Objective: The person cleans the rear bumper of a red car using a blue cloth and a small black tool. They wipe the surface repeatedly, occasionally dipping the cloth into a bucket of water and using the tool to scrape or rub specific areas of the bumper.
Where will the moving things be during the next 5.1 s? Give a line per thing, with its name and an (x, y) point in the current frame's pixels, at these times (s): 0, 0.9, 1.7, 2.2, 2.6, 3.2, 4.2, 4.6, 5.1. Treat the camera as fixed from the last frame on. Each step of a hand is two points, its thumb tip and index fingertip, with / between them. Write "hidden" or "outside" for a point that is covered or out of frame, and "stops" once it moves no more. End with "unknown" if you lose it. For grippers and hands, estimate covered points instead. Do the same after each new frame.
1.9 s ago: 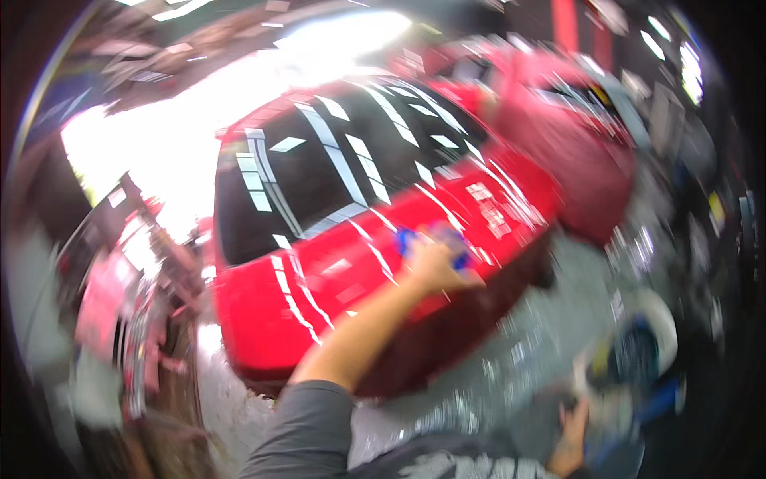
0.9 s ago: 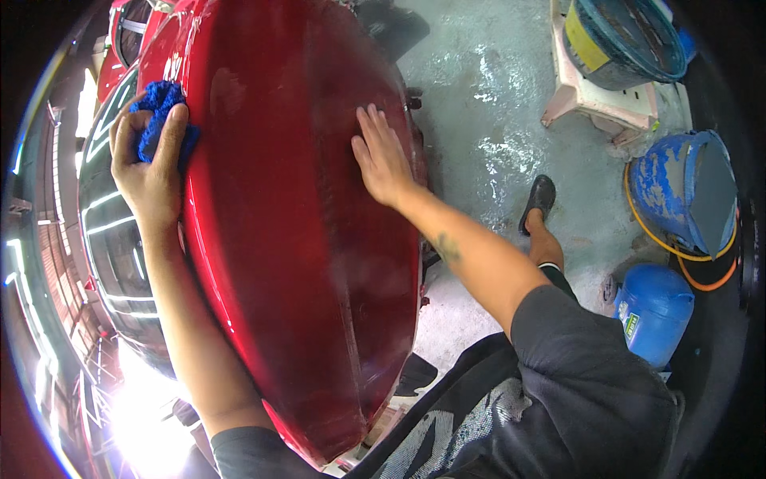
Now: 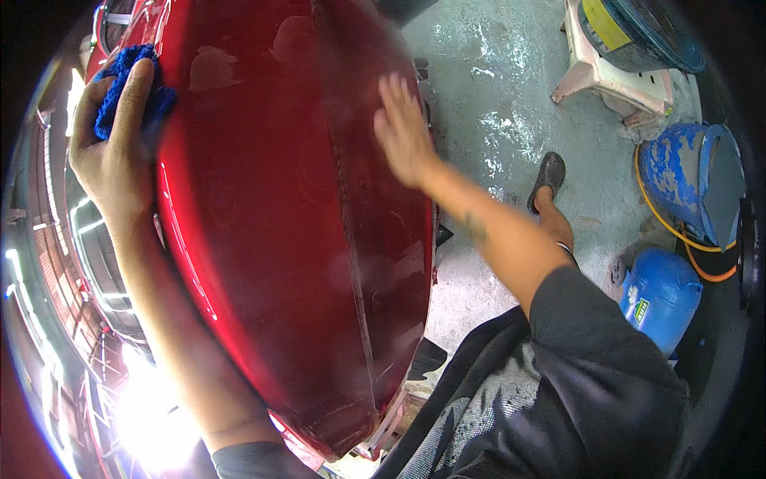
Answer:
small black sanding block: hidden hidden (402, 144) (403, 194) (394, 215) (380, 165) (361, 145) (359, 133) (376, 170)
left hand: (150, 71)/(133, 73) (138, 78)/(122, 96) (139, 71)/(126, 84) (150, 65)/(128, 83) (144, 69)/(129, 75) (141, 68)/(130, 65) (140, 73)/(121, 73) (150, 68)/(128, 72) (149, 71)/(131, 83)
right hand: (372, 121)/(386, 80) (390, 179)/(408, 135) (384, 157)/(403, 112) (387, 235)/(401, 181) (381, 244)/(390, 192) (361, 178)/(376, 123) (378, 209)/(348, 170) (353, 179)/(355, 123) (356, 203)/(369, 145)

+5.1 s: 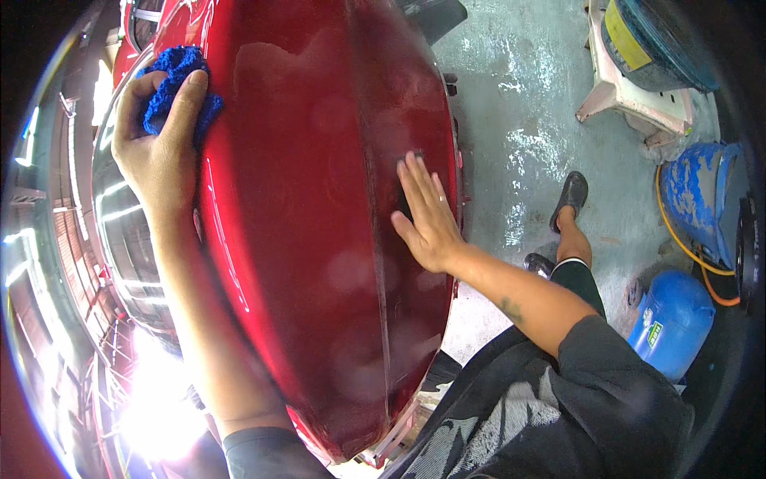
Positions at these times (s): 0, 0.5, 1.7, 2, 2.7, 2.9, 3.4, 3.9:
small black sanding block: (408, 182) hidden (393, 163) (389, 151) (381, 120) (381, 123) (382, 131) (411, 193)
right hand: (387, 213)/(403, 158) (384, 81)/(414, 63) (389, 187)/(395, 143) (379, 141)/(392, 103) (372, 140)/(388, 100) (385, 192)/(401, 144) (373, 137)/(395, 100) (396, 214)/(411, 162)

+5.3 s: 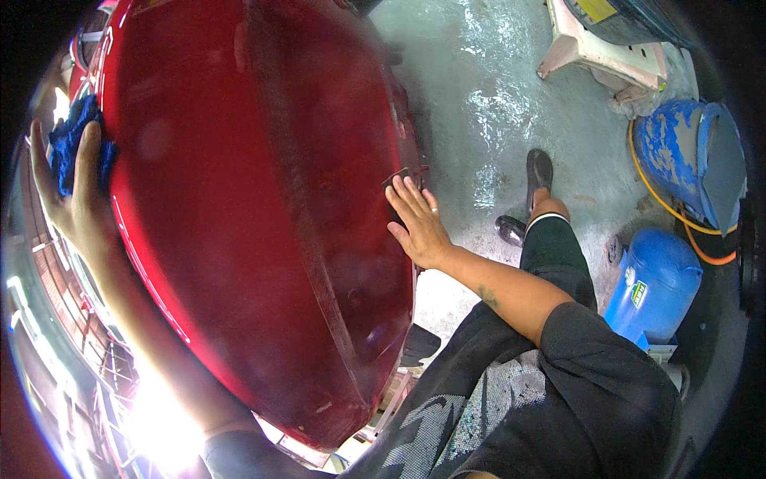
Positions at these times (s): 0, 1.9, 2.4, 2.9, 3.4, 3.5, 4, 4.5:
blue cloth: (77, 146) (284, 191) (275, 185) (302, 154) (310, 142) (304, 136) (280, 144) (250, 145)
small black sanding block: (399, 183) hidden (399, 209) hidden hidden hidden hidden (386, 112)
left hand: (91, 122)/(54, 118) (283, 204)/(307, 154) (252, 201)/(261, 158) (254, 157)/(298, 117) (266, 140)/(298, 102) (278, 150)/(297, 112) (256, 158)/(274, 113) (264, 195)/(281, 147)
right hand: (392, 223)/(388, 187) (397, 210)/(406, 181) (396, 221)/(404, 190) (394, 195)/(403, 163) (393, 113)/(402, 83) (388, 103)/(397, 76) (385, 134)/(396, 103) (384, 150)/(392, 112)

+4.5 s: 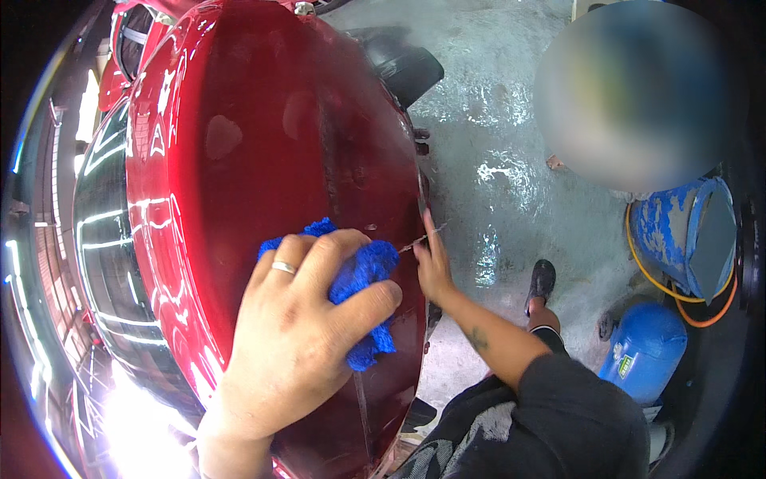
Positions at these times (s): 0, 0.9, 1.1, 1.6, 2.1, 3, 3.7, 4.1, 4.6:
blue cloth: (356, 281) (380, 302) (263, 309) (373, 392) (367, 409) (380, 401) (369, 379) (374, 383) (381, 392)
small black sanding block: (423, 211) hidden hidden hidden (409, 334) (414, 334) (399, 333) (385, 365) hidden
left hand: (363, 323)/(386, 294) (374, 301)/(371, 281) (349, 332)/(369, 318) (371, 395)/(376, 390) (374, 408)/(377, 407) (386, 405)/(387, 398) (369, 383)/(376, 378) (359, 384)/(374, 381) (368, 397)/(382, 388)
right hand: (417, 246)/(428, 212) (400, 179)/(403, 149) (396, 270)/(411, 232) (405, 269)/(421, 234) (397, 346)/(410, 310) (402, 337)/(418, 296) (384, 345)/(405, 302) (378, 375)/(386, 341) (371, 334)/(384, 296)

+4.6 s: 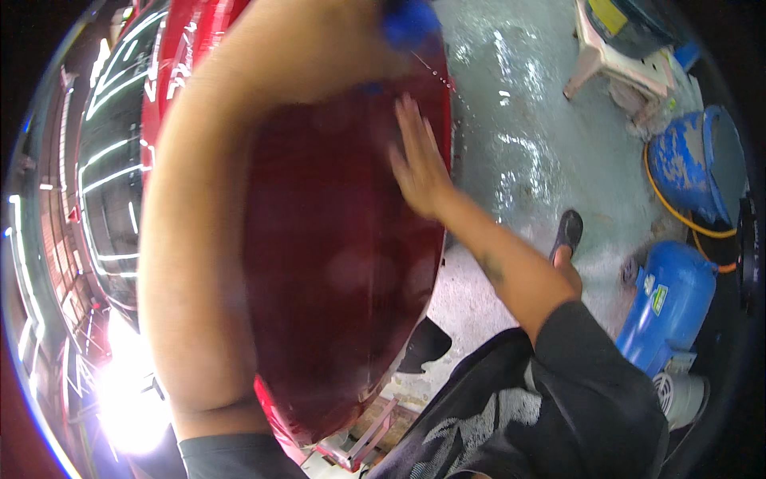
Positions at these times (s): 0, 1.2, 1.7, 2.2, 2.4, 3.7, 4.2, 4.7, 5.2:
blue cloth: (409, 25) (404, 29) (404, 23) outside (390, 5) (366, 1) outside hidden hidden
small black sanding block: hidden (380, 150) (394, 209) (400, 188) (402, 178) (534, 124) (546, 5) hidden hidden
left hand: (389, 56)/(412, 16) (391, 62)/(401, 22) (402, 55)/(406, 12) (399, 16)/outside (376, 24)/outside (417, 37)/(423, 3) outside unknown
right hand: (385, 153)/(402, 105) (374, 175)/(381, 126) (382, 230)/(394, 177) (387, 117)/(403, 80) (384, 183)/(398, 130) (549, 121)/(526, 97) outside unknown

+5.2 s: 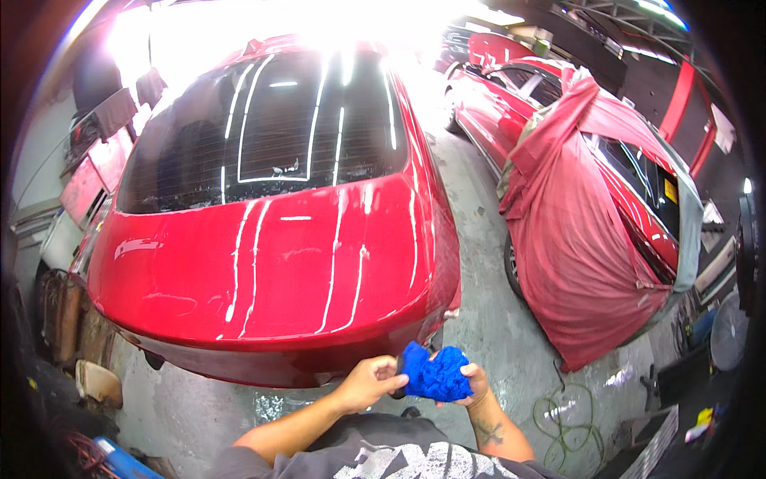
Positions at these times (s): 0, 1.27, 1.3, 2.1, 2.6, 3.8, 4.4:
blue cloth: (436, 372) (273, 372) (271, 372) (262, 376) (255, 384) (237, 380) (249, 373)
small black sanding block: (400, 374) hidden hidden hidden (282, 396) (312, 382) (308, 374)
left hand: (408, 377)/(404, 379) (295, 379)/(281, 382) (295, 378)/(282, 381) (299, 373)/(282, 377) (288, 380)/(271, 380) (325, 382)/(306, 382) (281, 376)/(262, 373)
right hand: (467, 368)/(432, 360) (284, 355)/(263, 374) (279, 355)/(261, 374) (261, 365)/(246, 381) (262, 370)/(241, 397) (241, 366)/(225, 391) (255, 363)/(231, 379)

